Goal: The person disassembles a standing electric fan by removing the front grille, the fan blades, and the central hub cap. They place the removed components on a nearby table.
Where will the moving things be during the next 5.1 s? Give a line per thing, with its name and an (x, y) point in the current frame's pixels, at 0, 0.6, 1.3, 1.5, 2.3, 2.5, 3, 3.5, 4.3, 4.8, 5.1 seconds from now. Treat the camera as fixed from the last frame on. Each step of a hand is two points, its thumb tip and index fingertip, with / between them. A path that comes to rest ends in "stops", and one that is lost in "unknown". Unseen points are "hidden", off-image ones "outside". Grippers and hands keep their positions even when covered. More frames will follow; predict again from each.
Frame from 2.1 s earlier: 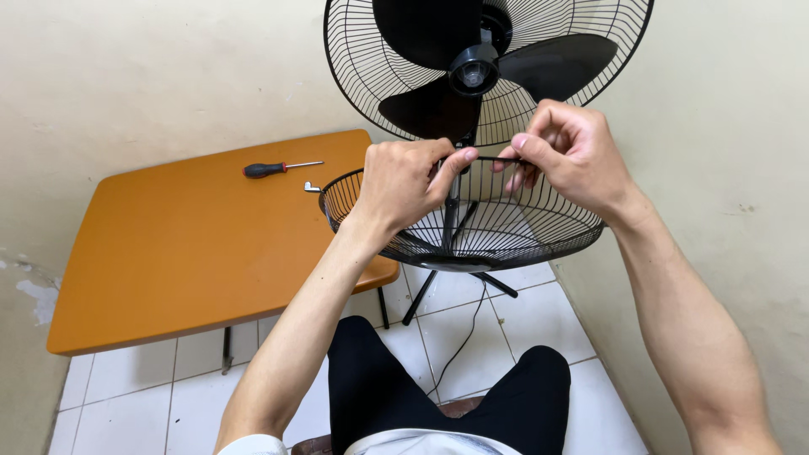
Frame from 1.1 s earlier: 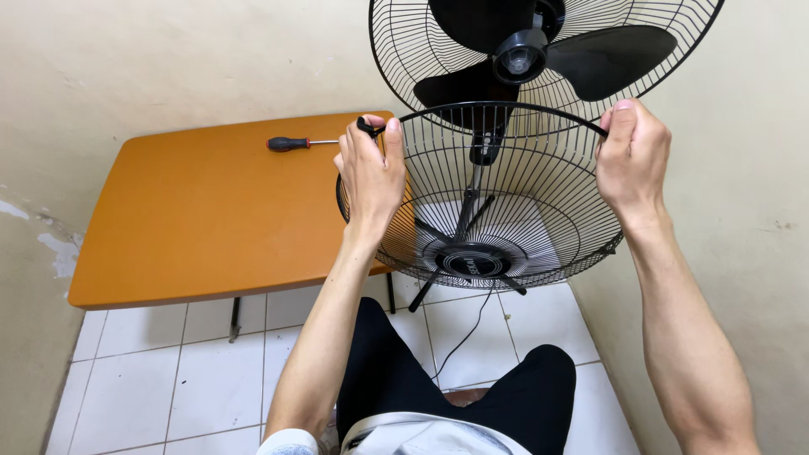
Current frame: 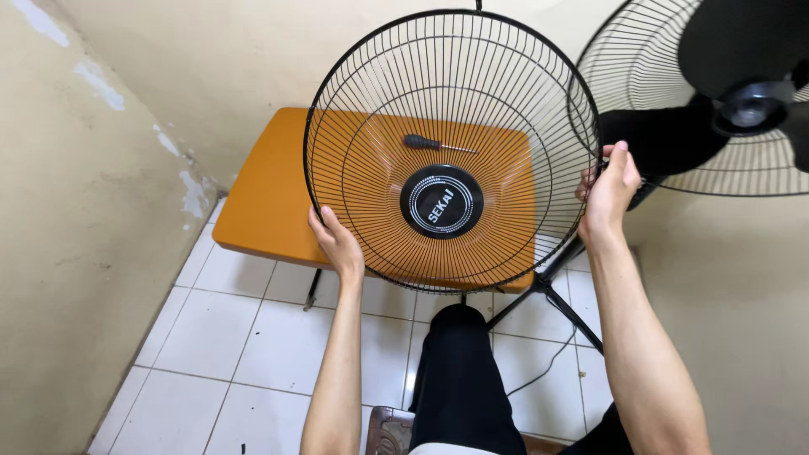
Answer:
round black wire front grille with SEKAI badge: (449, 164) (345, 190) (332, 206) (324, 204) (304, 182) (297, 179) (286, 181) stops
left hand: (324, 208)/(313, 202) (272, 230)/(246, 233) (265, 228)/(242, 235) (281, 222)/(249, 219) (340, 210)/(318, 188) (329, 207)/(307, 185) (318, 205)/(296, 184) (368, 199)/(346, 175) (481, 179)/(461, 146) (576, 176)/(568, 130) (643, 147)/(641, 99)
right hand: (624, 145)/(603, 151) (435, 160)/(451, 152) (407, 184)/(427, 180) (398, 192)/(417, 174) (356, 205)/(365, 184) (344, 204)/(355, 183) (340, 206)/(345, 181) (378, 200)/(382, 173) (488, 175)/(499, 143) (600, 163)/(625, 132) (720, 123)/(771, 90)

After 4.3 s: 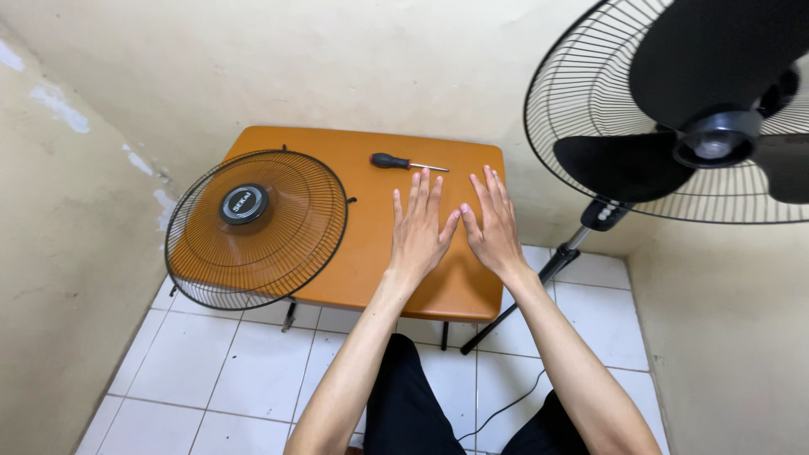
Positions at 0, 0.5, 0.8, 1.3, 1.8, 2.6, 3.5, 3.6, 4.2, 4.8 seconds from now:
black three-blade fan propeller: (717, 123) (717, 123) (717, 123) (688, 140) (679, 147) (676, 154) (676, 145) (677, 146) (675, 150) (695, 158)
small round dark hub cap: (713, 147) (713, 147) (713, 147) (713, 147) (713, 147) (713, 147) (686, 175) (686, 176) (682, 179) (705, 190)
left hand: (456, 214)/(435, 179) (554, 217)/(544, 168) (624, 189)/(621, 138) (659, 162)/(668, 121) (643, 168)/(631, 138) (646, 173)/(625, 143) (639, 180)/(624, 151) (638, 181)/(625, 151) (633, 185)/(618, 160) (575, 165)/(606, 148)
right hand: (464, 210)/(475, 176) (580, 204)/(606, 171) (706, 167)/(759, 135) (653, 211)/(709, 185) (656, 188)/(723, 180) (667, 191)/(730, 179) (660, 163)/(650, 190) (658, 165)/(654, 194) (645, 175)/(667, 199) (666, 178)/(687, 197)

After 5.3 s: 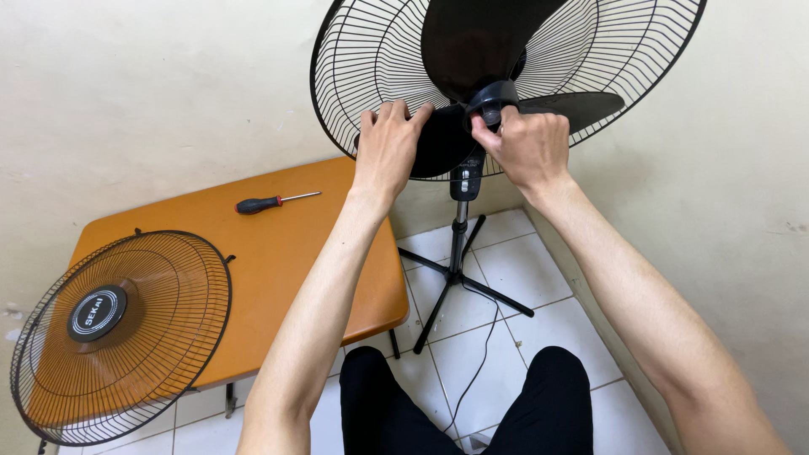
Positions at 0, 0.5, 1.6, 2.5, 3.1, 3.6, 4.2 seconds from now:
left hand: (406, 130)/(428, 103) (445, 117)/(445, 98) (435, 111)/(446, 89) (438, 119)/(449, 88) (437, 125)/(450, 87) (446, 123)/(451, 106) (458, 129)/(457, 125)
right hand: (476, 118)/(509, 134) (478, 122)/(515, 123) (474, 112)/(500, 118) (479, 106)/(502, 112) (483, 107)/(493, 129) (500, 99)/(490, 141) (493, 124)/(499, 108)

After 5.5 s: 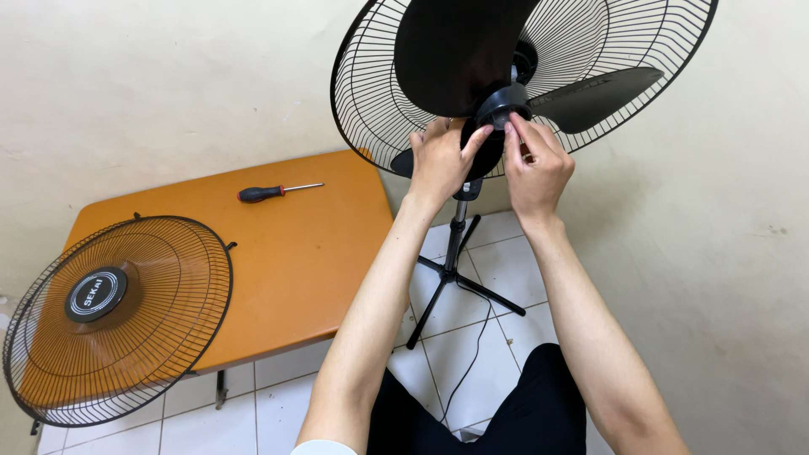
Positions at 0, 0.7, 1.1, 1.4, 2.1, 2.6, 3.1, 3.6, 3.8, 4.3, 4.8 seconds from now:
left hand: (487, 134)/(470, 126) (487, 133)/(469, 122) (487, 134)/(470, 125) (485, 134)/(468, 123) (485, 131)/(467, 123) (487, 130)/(465, 125) (484, 133)/(466, 129) (483, 135)/(461, 110) (483, 135)/(461, 108) (492, 131)/(466, 105) (492, 135)/(461, 110)
right hand: (511, 127)/(515, 115) (511, 126)/(515, 115) (500, 131)/(508, 116) (500, 122)/(511, 111) (506, 117)/(516, 117) (505, 115)/(514, 110) (518, 116)/(536, 103) (505, 123)/(526, 103) (500, 128)/(525, 105) (510, 126)/(527, 94) (506, 126)/(530, 94)

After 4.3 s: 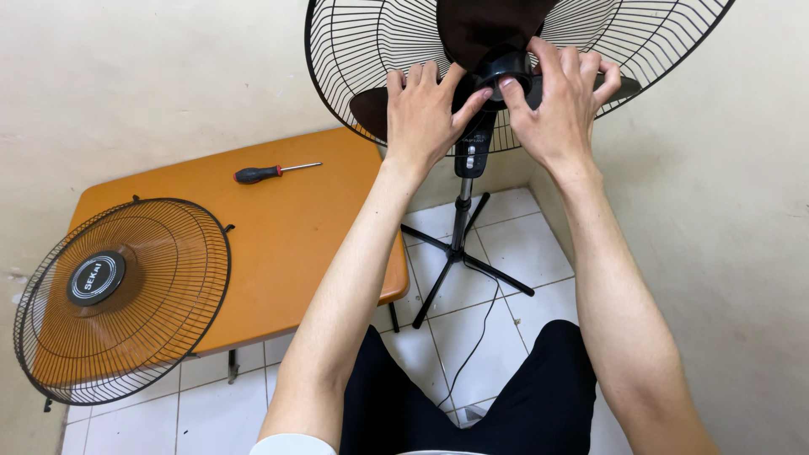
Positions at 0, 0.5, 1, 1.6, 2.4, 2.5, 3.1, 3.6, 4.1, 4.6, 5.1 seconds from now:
right hand: (510, 86)/(531, 47) (505, 85)/(535, 46) (513, 87)/(528, 49) (516, 84)/(531, 45) (520, 90)/(532, 49) (519, 89)/(533, 50) (518, 91)/(533, 50) (510, 82)/(533, 49) (516, 85)/(532, 48) (515, 88)/(529, 52) (506, 107)/(514, 85)

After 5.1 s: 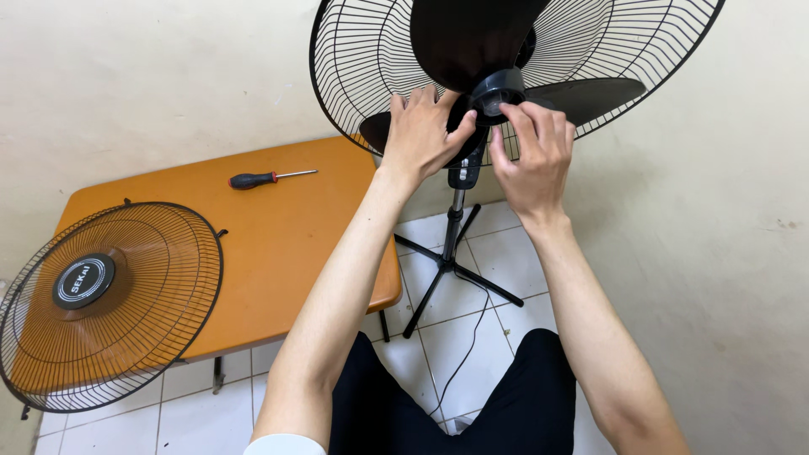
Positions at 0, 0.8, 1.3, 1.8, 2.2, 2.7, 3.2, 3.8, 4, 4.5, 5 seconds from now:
right hand: (498, 127)/(506, 107) (486, 111)/(508, 98) (484, 104)/(512, 114) (514, 96)/(485, 125) (513, 110)/(493, 124) (489, 115)/(509, 107) (484, 118)/(514, 109) (488, 117)/(513, 108) (490, 111)/(509, 114) (491, 113)/(513, 108) (490, 115)/(514, 97)

